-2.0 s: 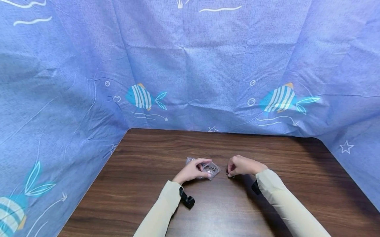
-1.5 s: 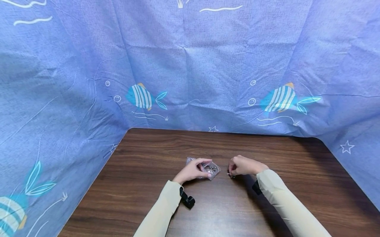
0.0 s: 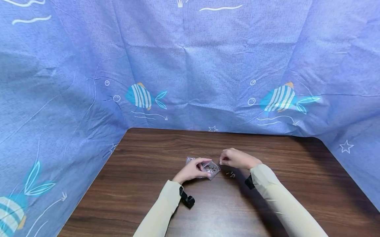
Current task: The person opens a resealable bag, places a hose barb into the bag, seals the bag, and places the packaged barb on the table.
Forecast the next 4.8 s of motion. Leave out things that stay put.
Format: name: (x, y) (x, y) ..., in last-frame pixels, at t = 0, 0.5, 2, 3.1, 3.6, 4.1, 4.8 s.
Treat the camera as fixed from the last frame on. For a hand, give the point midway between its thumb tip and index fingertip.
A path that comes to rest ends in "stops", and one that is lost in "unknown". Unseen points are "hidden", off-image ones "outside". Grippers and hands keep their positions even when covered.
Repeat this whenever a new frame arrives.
small metal hose barb: (228, 173) (228, 173) (228, 173) (228, 174) (227, 173) (226, 172) (222, 166)
right hand: (221, 165) (218, 165) (226, 173) (229, 175) (229, 174) (228, 173) (224, 167)

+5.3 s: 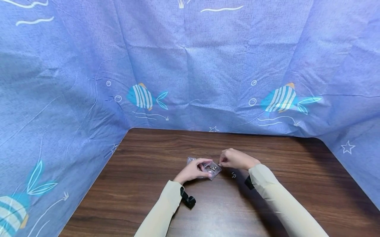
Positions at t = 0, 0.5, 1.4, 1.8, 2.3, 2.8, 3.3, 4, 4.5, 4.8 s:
right hand: (221, 166) (218, 166) (217, 167) (222, 170) (229, 172) stops

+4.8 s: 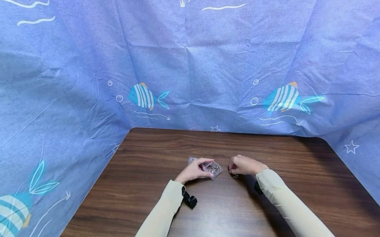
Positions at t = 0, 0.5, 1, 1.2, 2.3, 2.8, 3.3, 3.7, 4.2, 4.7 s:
small metal hose barb: (230, 172) (228, 170) (224, 167) (222, 165) (217, 164) hidden hidden hidden hidden hidden
right hand: (233, 173) (230, 170) (226, 167) (224, 167) (218, 166) (219, 168) (225, 171) (231, 173) (236, 174) (236, 175)

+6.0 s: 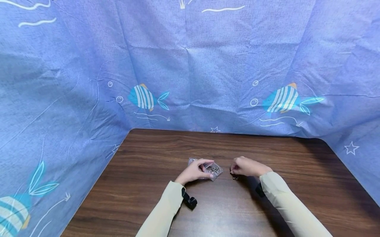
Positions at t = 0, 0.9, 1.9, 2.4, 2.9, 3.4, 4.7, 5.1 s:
small metal hose barb: (232, 172) (224, 166) (218, 165) hidden hidden hidden hidden hidden
right hand: (233, 173) (225, 167) (219, 166) (220, 168) (226, 172) (232, 175) stops

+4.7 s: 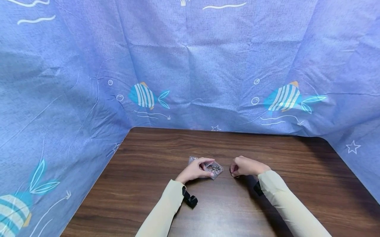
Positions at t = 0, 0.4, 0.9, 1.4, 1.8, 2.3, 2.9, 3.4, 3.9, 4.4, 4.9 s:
small metal hose barb: (232, 175) (232, 174) (231, 171) (227, 167) (224, 166) (220, 165) (218, 164) hidden hidden hidden hidden
right hand: (234, 176) (234, 175) (232, 171) (228, 169) (225, 167) (221, 167) (219, 167) (221, 168) (228, 170) (236, 173) (238, 178)

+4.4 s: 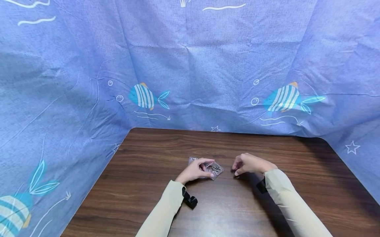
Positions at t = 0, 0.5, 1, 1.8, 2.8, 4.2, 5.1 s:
small metal hose barb: (238, 177) (238, 177) (238, 177) (236, 176) (229, 169) (218, 166) hidden
right hand: (236, 174) (238, 178) (238, 180) (238, 178) (231, 170) (220, 168) (220, 169)

